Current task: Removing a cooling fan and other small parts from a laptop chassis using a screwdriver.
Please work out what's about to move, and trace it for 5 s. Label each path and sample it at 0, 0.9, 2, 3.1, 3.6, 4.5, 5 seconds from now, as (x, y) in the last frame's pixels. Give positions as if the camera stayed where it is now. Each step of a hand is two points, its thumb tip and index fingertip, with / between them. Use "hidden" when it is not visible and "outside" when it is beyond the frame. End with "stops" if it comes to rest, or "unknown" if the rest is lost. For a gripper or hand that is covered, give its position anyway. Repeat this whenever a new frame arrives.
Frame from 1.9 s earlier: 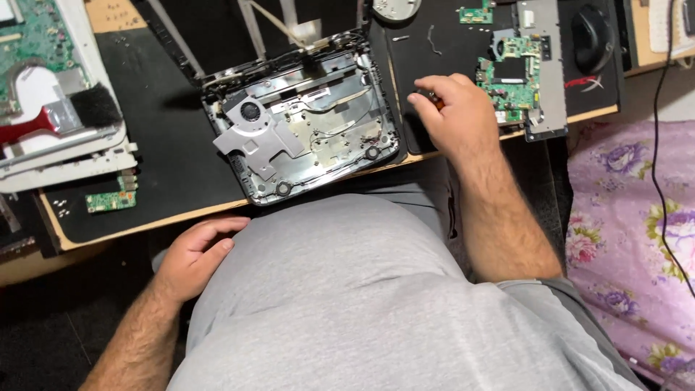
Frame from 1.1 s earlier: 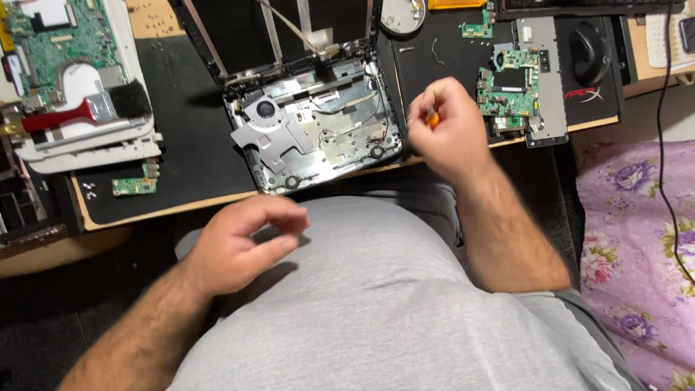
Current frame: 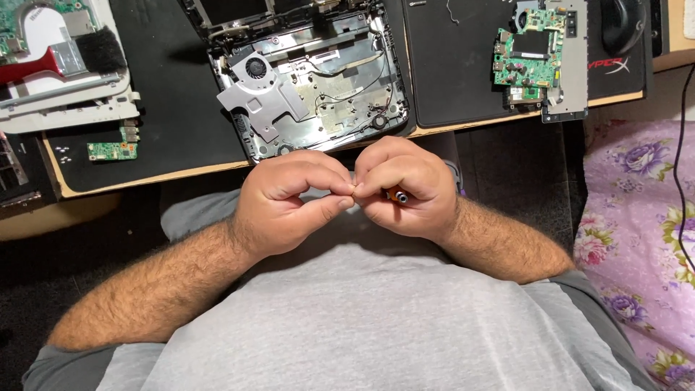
orange-red screwdriver: (397, 195) (383, 188) (347, 184) (368, 171) (380, 145) (368, 106) (353, 76)
silver metal heatsink plate: (262, 100) (262, 100) (262, 100) (265, 97) (260, 89) (262, 131) (265, 109)
black cooling fan: (255, 67) (255, 67) (255, 67) (253, 68) (258, 57) (276, 106) (280, 79)
open black laptop chassis: (308, 76) (308, 76) (308, 76) (308, 76) (308, 76) (311, 55) (299, 27)
left hand: (353, 197)/(353, 193) (344, 193)/(340, 189) (334, 179)/(331, 176) (248, 123)/(228, 90) (229, 97)/(223, 75) (236, 116)/(228, 104) (233, 92)/(224, 71)
right hand: (351, 197)/(355, 191) (337, 190)/(342, 190) (326, 192)/(331, 185) (369, 181)/(380, 172) (382, 163)/(369, 166) (349, 128)/(356, 124) (337, 100)/(345, 97)

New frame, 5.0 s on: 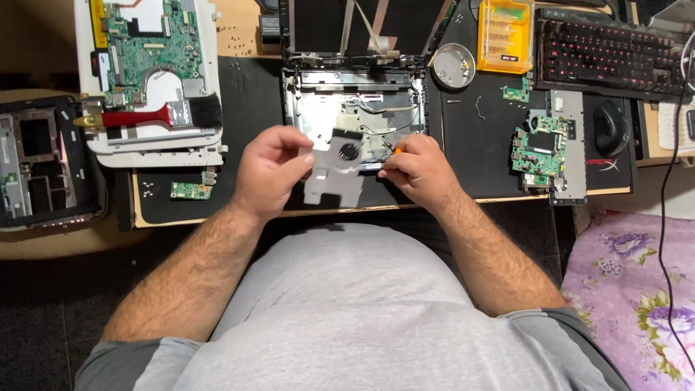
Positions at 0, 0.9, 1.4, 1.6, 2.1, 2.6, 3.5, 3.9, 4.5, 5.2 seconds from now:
orange-red screwdriver: (397, 151) (430, 49) (446, 42) (466, 44) (440, 66) (440, 68) (444, 60) (433, 62) (424, 64) (417, 58)
silver metal heatsink plate: (335, 174) (388, 74) (396, 72) (389, 67) (394, 51) (396, 55) (385, 79) (382, 79) stops
black cooling fan: (349, 151) (402, 46) (410, 40) (401, 41) (403, 25) (406, 29) (398, 56) (395, 56) (394, 59) (390, 62)
left hand: (313, 158)/(310, 142) (342, 58)/(354, 60) (372, 89)/(371, 67) (366, 82)/(362, 64) (373, 76)/(367, 52) (367, 63)/(377, 35) (381, 97)/(375, 58) (381, 96)/(376, 58) (381, 100)/(375, 62) (382, 106)/(373, 67)
right hand: (381, 168)/(388, 167) (398, 70)/(421, 26) (419, 63)/(436, 21) (439, 55)/(460, 22) (405, 75)/(426, 50) (406, 75)/(424, 50) (425, 80)/(480, 26) (419, 83)/(466, 50) (413, 80)/(444, 59) (414, 71)/(432, 44)

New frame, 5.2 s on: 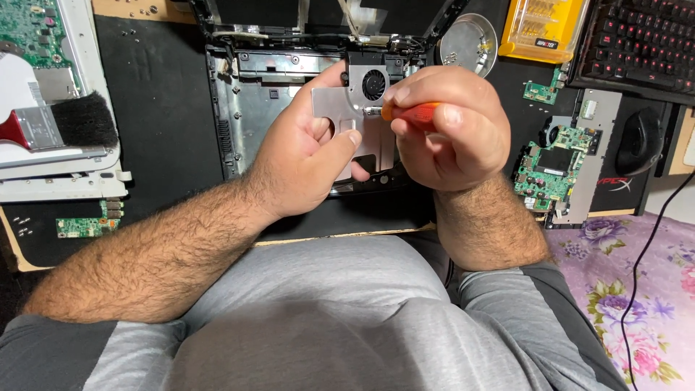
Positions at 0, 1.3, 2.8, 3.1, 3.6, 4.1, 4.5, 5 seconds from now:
right hand: (406, 117)/(440, 114) (392, 137)/(418, 135) (412, 125)/(437, 128) (403, 128)/(436, 121) (401, 132)/(430, 129) (408, 131)/(437, 128) (403, 131)/(436, 121) (421, 141)/(438, 120)

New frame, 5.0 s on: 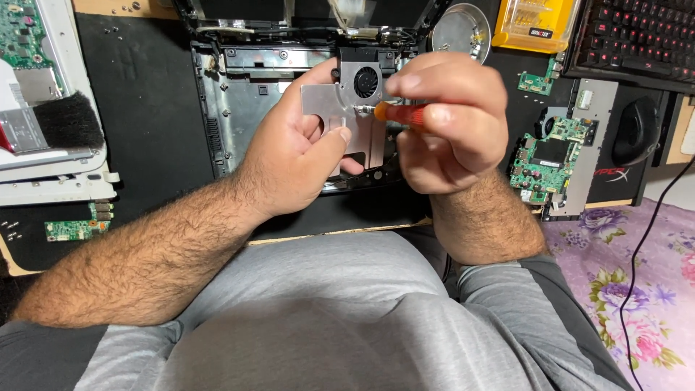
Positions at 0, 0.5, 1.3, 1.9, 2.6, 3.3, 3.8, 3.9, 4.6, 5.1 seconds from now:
orange-red screwdriver: (402, 113) (403, 117) (404, 119) (413, 121) (435, 120) (429, 86) (421, 85) (419, 91) (432, 86) (456, 77)
silver metal heatsink plate: (345, 115) (346, 116) (347, 118) (348, 118) (352, 123) (359, 134) (361, 145) (363, 147) (355, 145) (346, 126)
black cooling fan: (365, 81) (366, 83) (368, 84) (370, 86) (374, 91) (383, 108) (389, 127) (389, 131) (389, 125) (395, 105)
left hand: (346, 130)/(340, 61) (347, 132)/(342, 62) (345, 133)/(352, 65) (349, 137)/(350, 65) (350, 138)/(355, 74) (351, 145)/(364, 98) (361, 151)/(362, 110) (362, 154)/(359, 112) (356, 143)/(336, 122) (352, 124)/(326, 107)
right hand: (411, 136)/(426, 114) (405, 140)/(433, 113) (393, 132)/(431, 120) (409, 136)/(446, 109) (432, 130)/(470, 114) (395, 79)/(384, 65) (388, 92)/(372, 74) (384, 95)/(373, 90) (398, 90)/(390, 90) (419, 76)/(422, 75)

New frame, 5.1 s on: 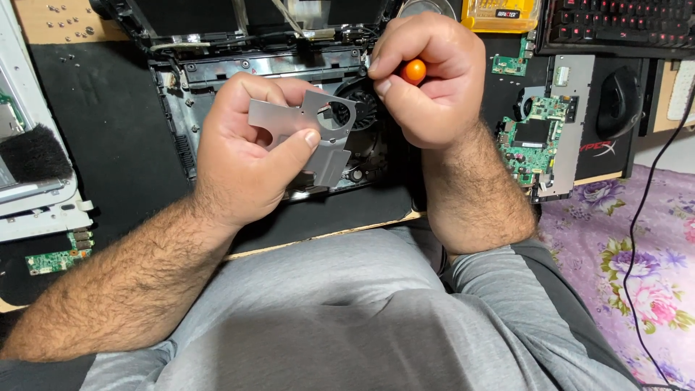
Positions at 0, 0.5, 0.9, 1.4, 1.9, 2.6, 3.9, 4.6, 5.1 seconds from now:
orange-red screwdriver: (414, 72) (412, 62) (401, 73) (379, 104) (358, 134) (359, 130) (344, 135) (381, 110) (360, 132)
silver metal heatsink plate: (308, 133) (306, 127) (306, 124) (309, 122) (309, 120) (310, 119) (312, 122) (294, 107) (283, 97)
black cooling fan: (356, 106) (357, 101) (352, 97) hidden hidden hidden hidden (337, 92) (337, 92)
left hand: (314, 130)/(285, 116) (308, 128)/(286, 103) (307, 124)/(286, 100) (309, 124)/(292, 101) (306, 118)/(292, 98) (312, 116)/(296, 95) (311, 116)/(301, 95) (285, 96)/(270, 76) (272, 84)/(254, 65)
right hand: (377, 75)/(379, 74) (370, 68)/(392, 61) (362, 63)/(366, 56) (322, 126)/(326, 108) (314, 121)/(326, 111) (319, 119)/(325, 106) (328, 111)/(327, 112) (351, 88)/(359, 89) (339, 113)/(342, 117)

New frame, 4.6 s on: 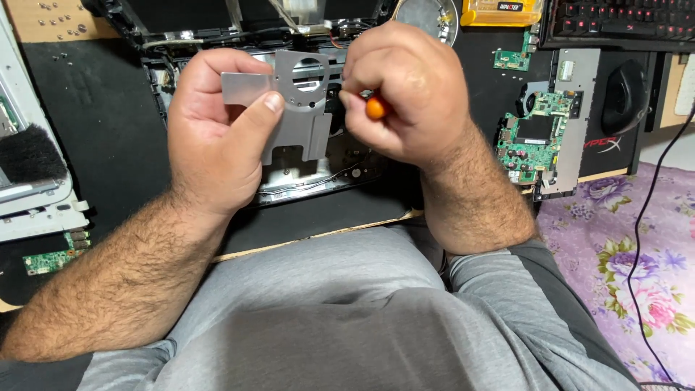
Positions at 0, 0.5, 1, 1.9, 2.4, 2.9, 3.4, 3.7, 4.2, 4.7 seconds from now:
orange-red screwdriver: (376, 108) (354, 130) (342, 156) (356, 118) (370, 125) (319, 130) (337, 112) (361, 88) (378, 94) (368, 96)
silver metal heatsink plate: (287, 105) (275, 95) (275, 94) (274, 98) (272, 94) (249, 81) (245, 76) (242, 77) (234, 70) (258, 83)
black cooling fan: (335, 92) (335, 92) (335, 92) (335, 92) (335, 92) (294, 66) (293, 64) (291, 65) (271, 44) (300, 67)
left hand: (278, 94)/(262, 73) (264, 82)/(245, 63) (261, 82)/(246, 64) (260, 88)/(247, 67) (257, 82)/(241, 62) (235, 74)/(208, 56) (227, 70)/(202, 49) (222, 71)/(197, 51) (214, 67)/(189, 47) (241, 75)/(222, 56)
right hand: (345, 85)/(353, 86) (333, 111)/(336, 115) (313, 134)/(317, 140) (330, 91)/(324, 110) (328, 96)/(342, 115) (328, 126)/(326, 123) (330, 115)/(335, 107) (317, 80)/(348, 83) (335, 86)/(364, 89) (332, 94)/(354, 94)

